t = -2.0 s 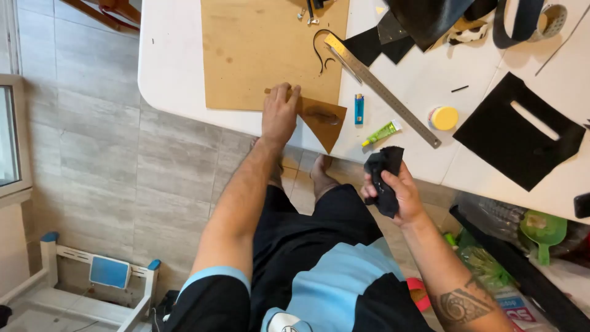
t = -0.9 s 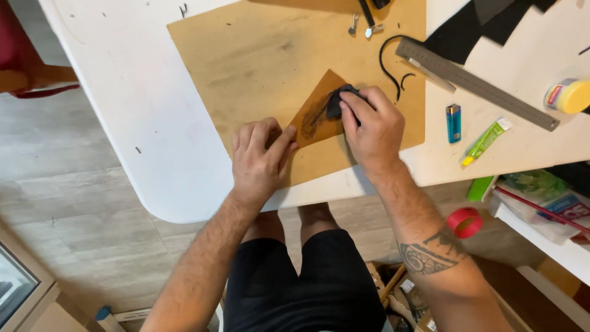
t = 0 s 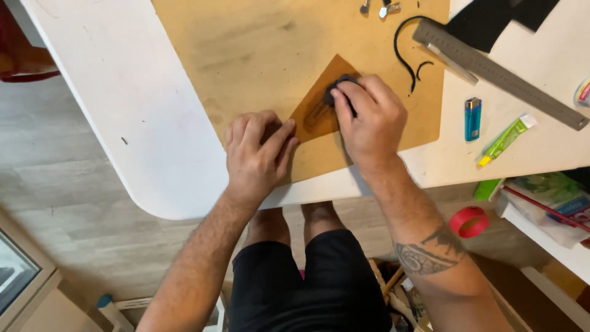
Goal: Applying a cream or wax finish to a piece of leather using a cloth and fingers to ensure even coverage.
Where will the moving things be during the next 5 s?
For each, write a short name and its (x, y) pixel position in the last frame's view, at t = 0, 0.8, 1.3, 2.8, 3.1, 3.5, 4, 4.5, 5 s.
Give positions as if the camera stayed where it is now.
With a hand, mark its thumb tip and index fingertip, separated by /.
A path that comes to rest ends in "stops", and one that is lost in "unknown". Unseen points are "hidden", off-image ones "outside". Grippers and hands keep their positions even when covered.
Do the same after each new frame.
black cloth: (339, 88) (348, 88) (349, 83) (372, 178) (386, 180) (373, 215) (362, 231) (343, 204) (276, 247)
small jar of cream: (584, 93) (584, 93) (584, 93) (584, 93) (584, 93) (584, 93) outside (363, 196) (286, 196)
yellow jar lid: outside outside outside outside outside outside outside (378, 190) (338, 140)
left hand: (297, 133)/(293, 123) (299, 135)/(293, 124) (300, 138)/(294, 127) (349, 200)/(337, 178) (355, 196)/(363, 188) (360, 213)/(358, 212) (368, 216)/(366, 193) (363, 206)/(364, 185) (264, 209)/(282, 180)
right hand: (336, 87)/(339, 85) (347, 86)/(350, 86) (347, 81)/(353, 82) (377, 195)/(368, 159) (385, 192)/(382, 172) (427, 190)/(424, 179) (588, 90)/outside (381, 216)/(372, 172) (315, 176)/(321, 131)

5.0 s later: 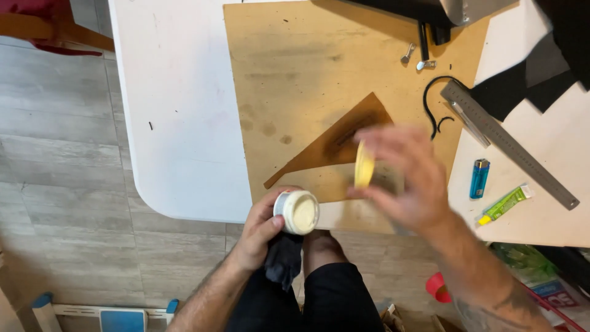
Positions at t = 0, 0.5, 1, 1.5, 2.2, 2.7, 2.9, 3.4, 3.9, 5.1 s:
black cloth: (283, 259) (283, 232) (280, 211) (268, 176) hidden hidden hidden hidden hidden hidden
small jar of cream: (297, 211) (304, 190) (306, 190) (291, 155) (279, 124) stops
yellow jar lid: (364, 165) (371, 65) stops
left hand: (282, 217)/(300, 193) (298, 213)/(296, 161) (307, 210)/(297, 170) (294, 170)/(290, 130) (289, 178)/(283, 169) (299, 187)/(291, 171) (300, 189)/(292, 171) (312, 197)/(304, 173) stops
right hand: (342, 192)/(363, 148) (344, 203)/(343, 183) (337, 225)/(341, 199) (362, 189)/(370, 144) (332, 177)/(332, 136) (344, 170)/(337, 132) (335, 188)/(326, 154) (330, 184)/(325, 147) (363, 153)/(360, 120) (347, 183)/(332, 154)

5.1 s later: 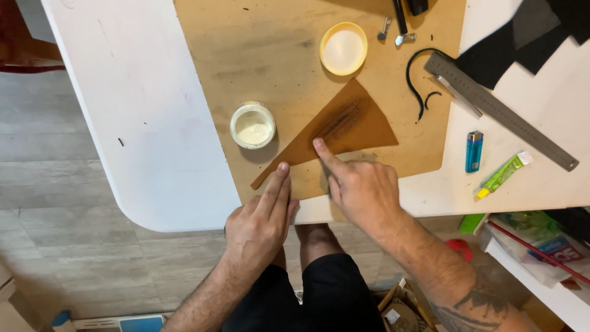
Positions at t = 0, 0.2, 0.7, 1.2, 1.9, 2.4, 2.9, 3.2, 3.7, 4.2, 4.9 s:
black cloth: hidden hidden hidden hidden hidden (310, 222) (341, 225) (348, 221) (371, 167) (336, 127) (339, 114)
left hand: (294, 196)/(287, 175) (294, 196)/(287, 172) (289, 198)/(282, 173) (292, 194)/(286, 172) (291, 198)/(286, 175) (286, 208)/(292, 190) (318, 219)/(317, 212) (329, 206)/(328, 196) (312, 208)/(314, 196) (309, 152)/(305, 148) (308, 147)/(305, 145)
right hand: (333, 176)/(314, 147) (328, 173)/(309, 145) (356, 140)/(343, 108) (340, 165)/(319, 139) (326, 171)/(306, 148) (340, 259)/(325, 229) (384, 224)/(392, 187) (360, 231)/(362, 205) (371, 166)/(376, 159) (352, 117)/(346, 116) (341, 110)/(342, 117)

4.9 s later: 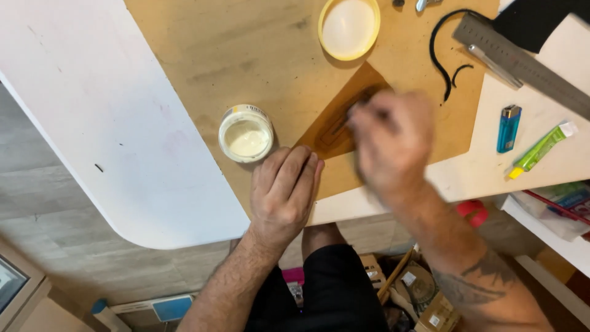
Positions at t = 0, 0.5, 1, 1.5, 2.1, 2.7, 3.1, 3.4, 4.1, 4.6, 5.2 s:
black cloth: (354, 113) (354, 112) (354, 111) (354, 110) (375, 131) (395, 152) (371, 238) (361, 257) (350, 222) (394, 229) (338, 129)
left hand: (320, 157)/(316, 154) (322, 154)/(318, 151) (320, 159)/(318, 158) (322, 157)/(320, 156) (320, 172)/(315, 170) (323, 161)/(319, 163) (360, 228)/(367, 219) (356, 234)/(362, 229) (310, 213)/(300, 207) (380, 245)/(373, 236) (311, 166)/(308, 170)
right hand: (357, 107)/(357, 115) (320, 143)/(322, 141) (370, 106)/(370, 113) (356, 105)/(360, 113) (346, 113)/(351, 122) (405, 139)/(410, 120) (379, 241)/(379, 219) (388, 236)/(374, 220) (383, 245)/(393, 224) (395, 226)/(405, 218) (339, 127)/(341, 128)

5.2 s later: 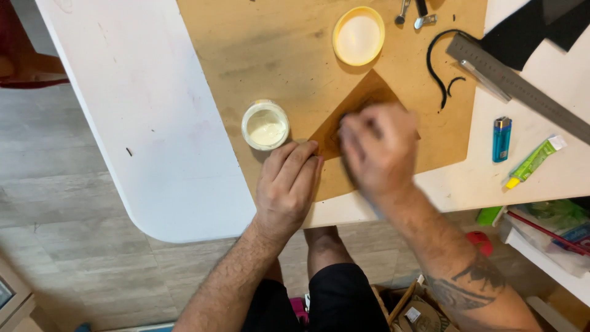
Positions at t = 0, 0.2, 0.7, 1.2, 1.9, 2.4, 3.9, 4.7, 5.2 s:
black cloth: (346, 123) (383, 86) (371, 88) (365, 126) (356, 181) (380, 213) (327, 139) (386, 108) (339, 133)
left hand: (321, 152)/(319, 155) (318, 151)/(316, 157) (319, 150)/(316, 153) (319, 150)/(315, 156) (377, 219)/(365, 185) (372, 200)/(365, 181) (328, 146)/(319, 122) (332, 158)/(323, 133) (329, 153)/(318, 129)
right hand: (346, 122)/(348, 122) (380, 82)/(382, 82) (366, 90)/(371, 87) (383, 94)/(387, 103) (360, 206)/(372, 168) (383, 235)/(397, 214) (323, 142)/(331, 133) (378, 96)/(391, 92) (341, 127)/(342, 124)

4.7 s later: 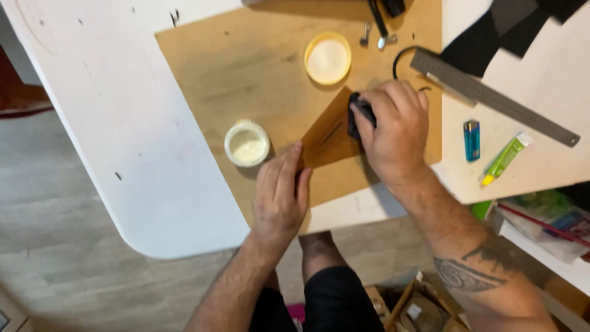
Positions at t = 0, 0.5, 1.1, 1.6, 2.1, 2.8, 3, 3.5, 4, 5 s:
black cloth: (360, 114) (319, 140) (347, 119) (315, 144) (321, 148) (362, 113) (339, 112) (330, 113) (350, 103) (315, 137)
right hand: (351, 104)/(362, 99) (320, 134)/(320, 132) (340, 113)/(351, 108) (309, 140)/(316, 136) (313, 154)/(324, 143) (352, 100)/(366, 100) (329, 103)/(340, 101) (328, 109)/(337, 103) (342, 95)/(356, 93) (309, 137)/(321, 136)

